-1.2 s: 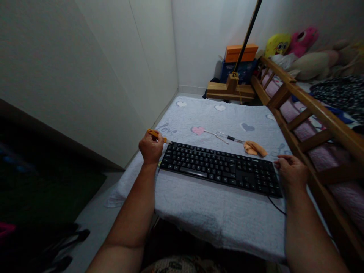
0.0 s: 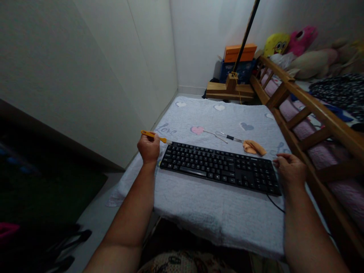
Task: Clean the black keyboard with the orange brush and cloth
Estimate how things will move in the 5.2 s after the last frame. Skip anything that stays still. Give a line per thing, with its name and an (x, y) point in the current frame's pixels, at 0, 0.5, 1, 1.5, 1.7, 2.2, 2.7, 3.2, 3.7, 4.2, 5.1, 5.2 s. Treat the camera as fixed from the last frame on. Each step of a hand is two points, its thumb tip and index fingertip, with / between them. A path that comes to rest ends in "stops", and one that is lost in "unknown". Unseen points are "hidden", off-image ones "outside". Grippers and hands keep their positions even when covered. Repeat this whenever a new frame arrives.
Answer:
orange brush: (157, 137) (170, 139) (181, 140) (167, 137) (164, 137) (156, 136) (165, 137) (166, 136) (180, 139) (170, 138) (156, 137) (159, 137)
left hand: (156, 135)/(154, 135) (169, 136)/(167, 137) (182, 137)/(180, 138) (166, 135)/(165, 134) (163, 135)/(162, 134) (156, 133)/(155, 133) (165, 134)/(164, 134) (167, 132)/(164, 133) (181, 137)/(178, 138) (170, 135)/(169, 135) (157, 135)/(155, 135) (159, 134)/(157, 134)

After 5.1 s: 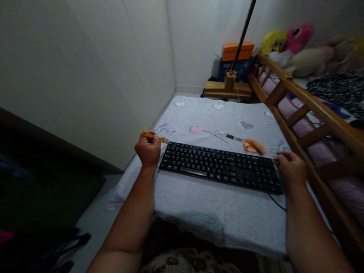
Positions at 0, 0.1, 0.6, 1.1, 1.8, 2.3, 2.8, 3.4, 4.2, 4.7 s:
orange brush: (155, 137) (158, 137) (181, 143) (173, 142) (181, 143) (166, 141) (155, 140) (179, 142) (179, 143) (175, 143)
left hand: (156, 135)/(154, 135) (158, 135)/(156, 135) (183, 139)/(179, 140) (172, 140)/(172, 139) (181, 141)/(179, 142) (165, 139)/(165, 138) (155, 139)/(155, 137) (181, 140)/(178, 141) (180, 139)/(177, 140) (175, 140)/(174, 140)

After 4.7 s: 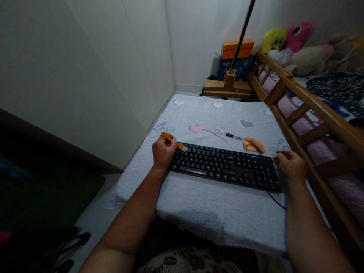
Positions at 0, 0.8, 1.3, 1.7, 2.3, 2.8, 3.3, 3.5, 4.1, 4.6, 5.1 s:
orange brush: (175, 142) (158, 140) (155, 139) (179, 143) (171, 143) (184, 146) (175, 145) (169, 144) (174, 143) (182, 146) (170, 144)
left hand: (174, 139)/(173, 139) (156, 139)/(157, 137) (155, 137)/(154, 137) (181, 140)/(177, 141) (172, 141)/(170, 141) (186, 143)/(181, 143) (175, 142)/(174, 142) (169, 141)/(168, 140) (175, 139)/(170, 140) (184, 144)/(181, 145) (171, 141)/(169, 141)

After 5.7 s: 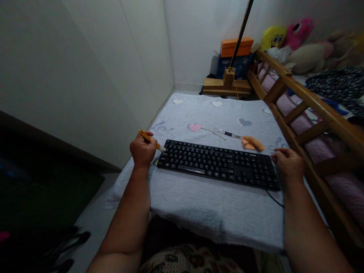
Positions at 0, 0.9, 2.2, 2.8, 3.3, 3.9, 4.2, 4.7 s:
orange brush: (152, 141) (156, 141) (166, 148) (181, 151) (171, 150) (170, 149) (166, 149) (157, 148)
left hand: (152, 139)/(152, 137) (156, 139)/(155, 137) (167, 145)/(164, 145) (182, 147)/(179, 148) (172, 146)/(170, 146) (171, 146)/(168, 147) (167, 146)/(164, 146) (158, 144)/(155, 144)

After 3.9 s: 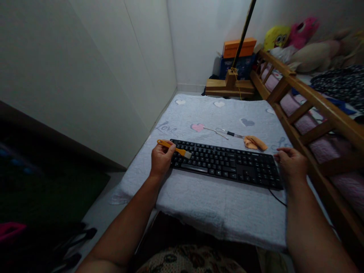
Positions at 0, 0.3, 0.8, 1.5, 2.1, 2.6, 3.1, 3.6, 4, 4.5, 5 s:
orange brush: (174, 148) (170, 148) (161, 147) (155, 147) (154, 148) (161, 150) (185, 154) (174, 152) (182, 153) (182, 153) (170, 152)
left hand: (175, 145)/(172, 146) (171, 145)/(168, 145) (163, 143)/(159, 143) (155, 145)/(154, 143) (153, 145)/(152, 144) (161, 146)/(158, 146) (185, 151)/(182, 151) (174, 149)/(172, 149) (182, 149)/(179, 149) (183, 151)/(181, 150) (171, 149)/(168, 149)

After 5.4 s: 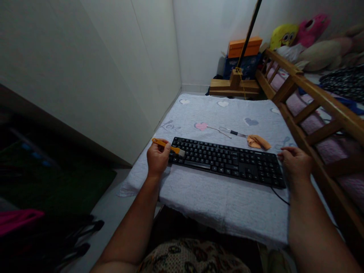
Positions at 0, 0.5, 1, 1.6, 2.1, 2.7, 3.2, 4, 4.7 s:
orange brush: (169, 147) (189, 151) (179, 151) (160, 148) (157, 146) (175, 150) (182, 150) (171, 149) (155, 145)
left hand: (170, 144)/(167, 144) (190, 148)/(187, 148) (179, 147)/(177, 147) (160, 144)/(158, 145) (157, 142)/(155, 143) (175, 146)/(173, 147) (182, 146)/(180, 146) (172, 145)/(169, 146) (156, 143)/(155, 143)

